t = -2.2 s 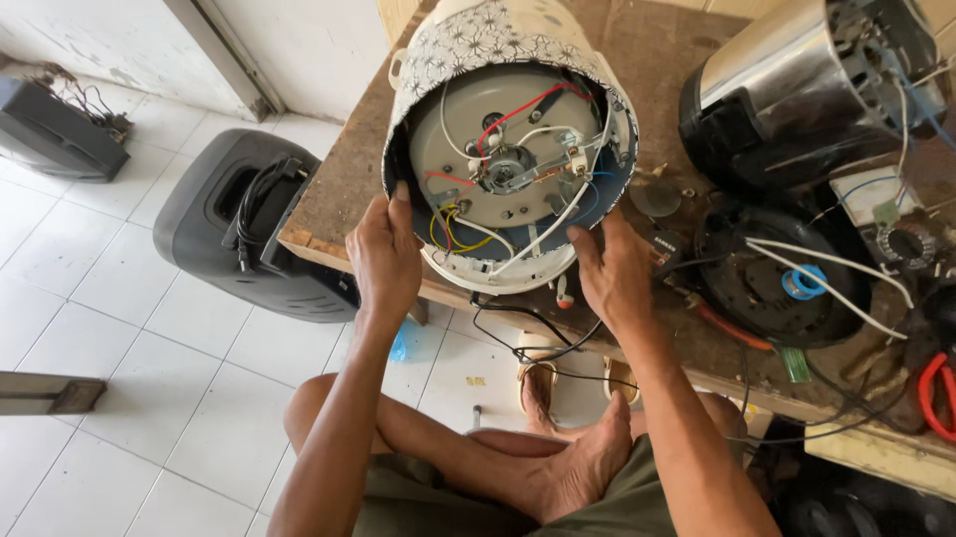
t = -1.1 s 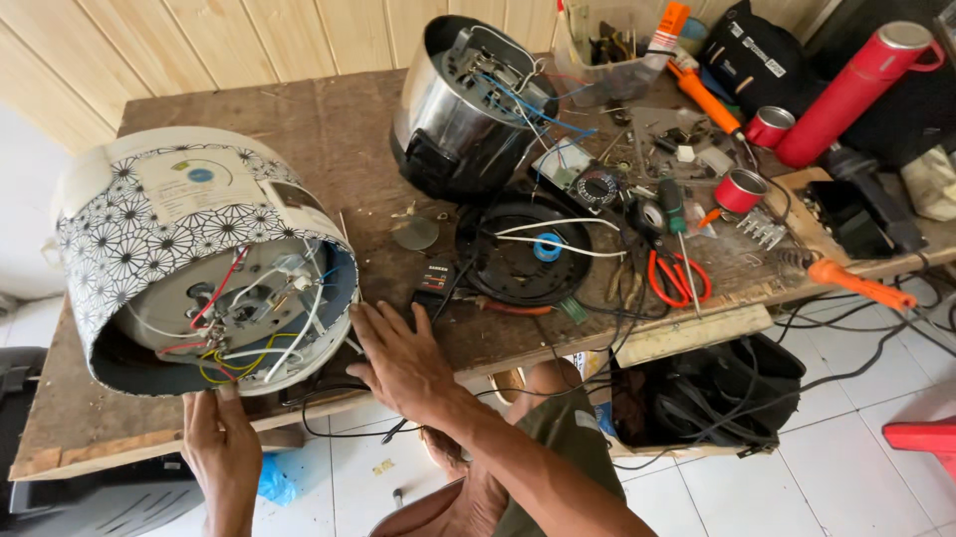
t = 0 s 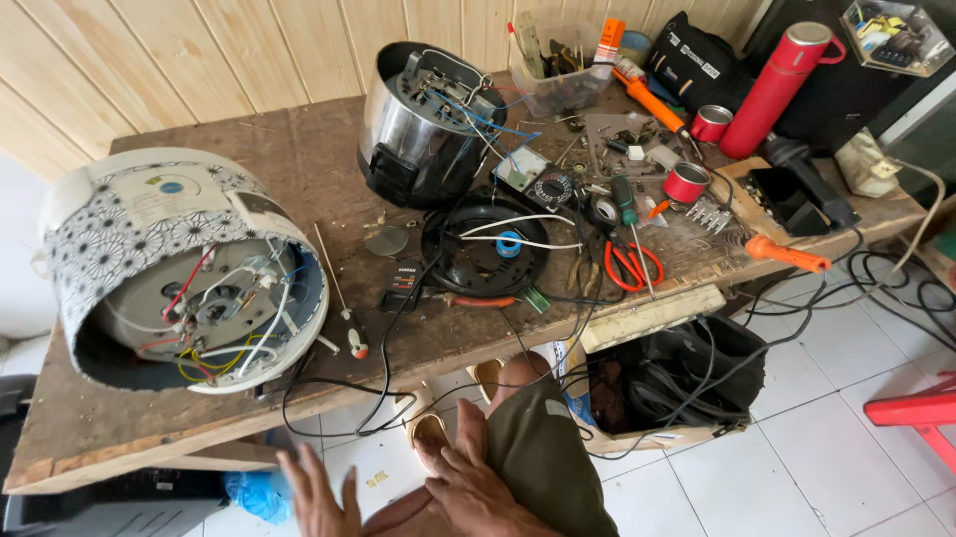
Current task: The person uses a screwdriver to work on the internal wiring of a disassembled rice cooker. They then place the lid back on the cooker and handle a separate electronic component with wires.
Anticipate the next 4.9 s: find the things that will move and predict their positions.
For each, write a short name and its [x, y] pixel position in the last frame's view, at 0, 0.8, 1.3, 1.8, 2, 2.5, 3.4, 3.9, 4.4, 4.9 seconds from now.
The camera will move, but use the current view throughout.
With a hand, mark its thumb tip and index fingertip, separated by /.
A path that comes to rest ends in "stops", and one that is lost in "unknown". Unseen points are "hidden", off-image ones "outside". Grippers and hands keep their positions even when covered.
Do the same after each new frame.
white floral-patterned rice cooker: [187, 272] [193, 273] [186, 255] [189, 239] [187, 231] [181, 238] stops
left hand: [359, 472]/[302, 444] [250, 403]/[124, 379] [247, 381]/[165, 362] [253, 366]/[197, 352] [228, 350]/[184, 338] [238, 356]/[172, 338] [236, 356]/[166, 339] [249, 354]/[167, 338] [244, 353]/[164, 337] [235, 356]/[169, 338]
right hand: [422, 511]/[429, 491] [315, 373]/[322, 272] [302, 343]/[295, 256] [295, 333]/[291, 261] [301, 324]/[292, 262] [316, 317]/[313, 281] [317, 319]/[318, 298] [317, 317]/[319, 294] [318, 319]/[322, 297] [321, 314]/[319, 290]

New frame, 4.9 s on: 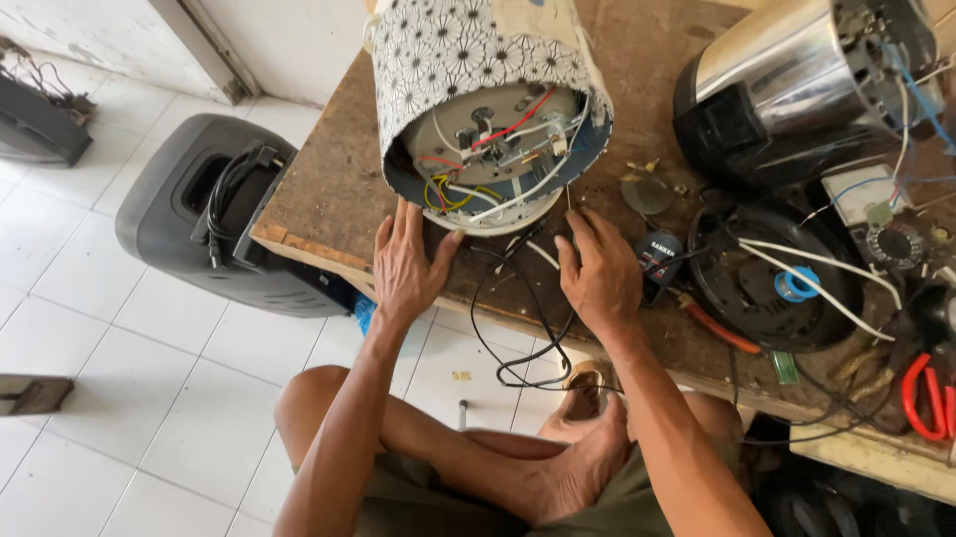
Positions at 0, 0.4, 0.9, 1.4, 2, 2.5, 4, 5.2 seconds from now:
black power cord with plug: [535, 325] [535, 325] [535, 325] [535, 325] [535, 325] [535, 325] [556, 340] [662, 385]
test probe with thin black lead: [512, 249] [512, 249] [507, 257] [505, 256] [454, 212] [453, 200] [484, 301] [484, 301]
left hand: [466, 241]/[422, 190] [424, 235]/[413, 191] [431, 228]/[407, 186] [442, 223]/[416, 199] [430, 237]/[425, 212] [435, 239]/[424, 212] [469, 368]/[452, 336] [528, 202]/[541, 161]
right hand: [560, 247]/[572, 221] [593, 169]/[626, 115] [522, 274]/[520, 263] [506, 291]/[504, 276] [446, 222]/[452, 224] [450, 208]/[449, 213] [645, 400]/[644, 389] [819, 244]/[799, 219]

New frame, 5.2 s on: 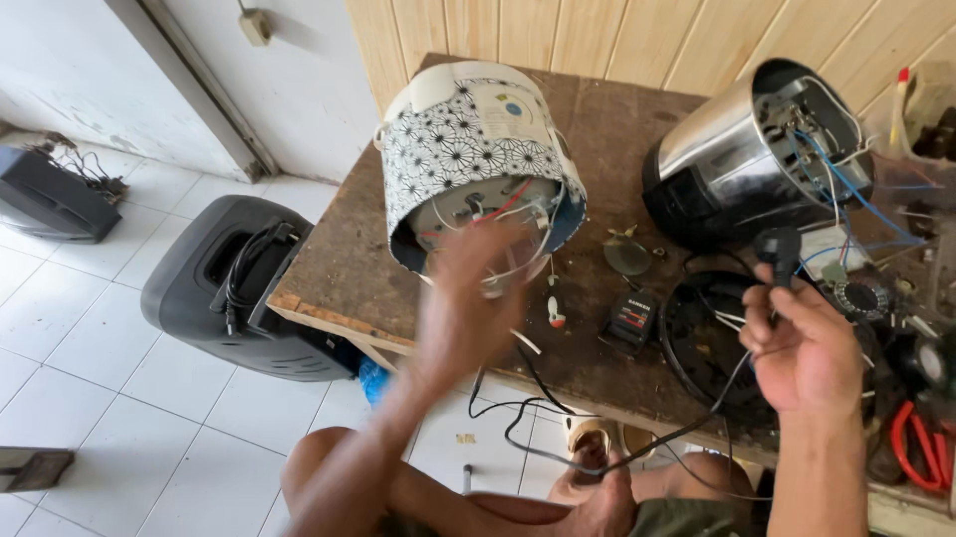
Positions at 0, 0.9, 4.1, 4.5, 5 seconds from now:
black power cord with plug: [657, 440] [583, 373] [534, 417] stops
left hand: [519, 270]/[528, 237] [463, 87]/[429, 88] [363, 452]/[314, 426] [346, 439]/[313, 427] [345, 435]/[313, 425]
right hand: [780, 303]/[761, 282] [598, 231]/[586, 216] [562, 525]/[570, 528] [537, 491]/[537, 500] [562, 483]/[561, 493]

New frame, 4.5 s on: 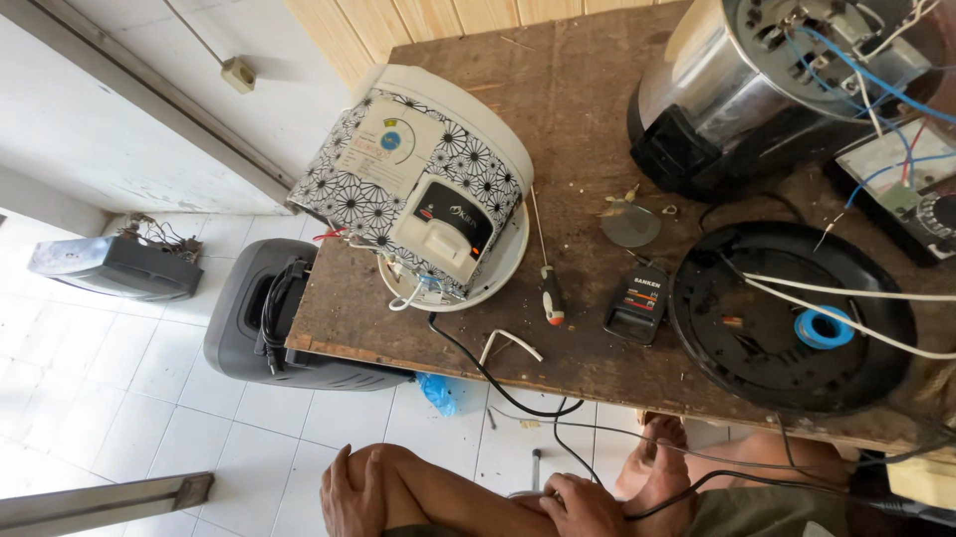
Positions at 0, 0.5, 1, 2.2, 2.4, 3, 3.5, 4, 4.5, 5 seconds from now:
right hand: [578, 484]/[581, 492] [609, 467]/[610, 478] [537, 419]/[530, 411] [449, 296]/[464, 273] [481, 380]/[476, 381] [606, 454]/[614, 463] [575, 471]/[582, 481] [601, 459]/[624, 456] [602, 454]/[622, 456] [581, 470]/[585, 474]

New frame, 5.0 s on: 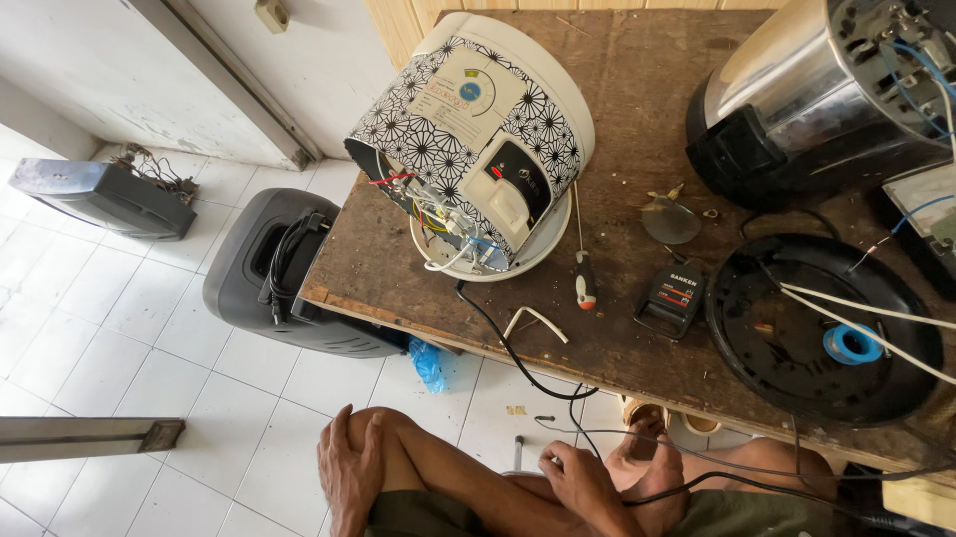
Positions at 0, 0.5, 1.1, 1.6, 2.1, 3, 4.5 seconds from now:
left hand: [377, 425]/[352, 414] [376, 427]/[352, 414] [377, 428]/[353, 414] [377, 428]/[354, 414] [376, 428]/[354, 415] [377, 427]/[354, 414] [518, 137]/[483, 80]
right hand: [578, 457]/[581, 462] [566, 384]/[562, 355] [517, 225]/[532, 150] [520, 223]/[532, 153] [518, 222]/[532, 151] [520, 219]/[530, 164] [699, 425]/[686, 389]

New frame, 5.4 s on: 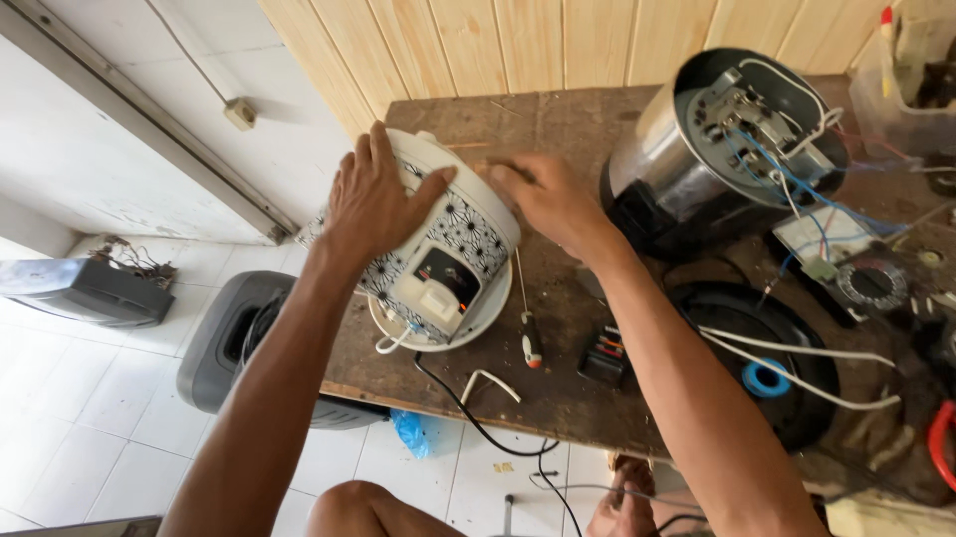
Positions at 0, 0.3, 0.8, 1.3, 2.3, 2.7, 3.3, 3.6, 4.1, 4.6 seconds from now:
left hand: [456, 177]/[382, 136] [464, 188]/[376, 123] [464, 227]/[394, 126] [465, 234]/[393, 137] [468, 231]/[420, 166] [468, 228]/[429, 167] [467, 231]/[439, 186] stops
right hand: [496, 171]/[482, 172] [436, 147]/[425, 140] [452, 193]/[439, 147] [478, 174]/[477, 140] [481, 175]/[478, 174] [475, 214]/[480, 170] [504, 235]/[471, 199] [503, 249]/[473, 207] [498, 244]/[473, 211] [496, 253]/[470, 216]

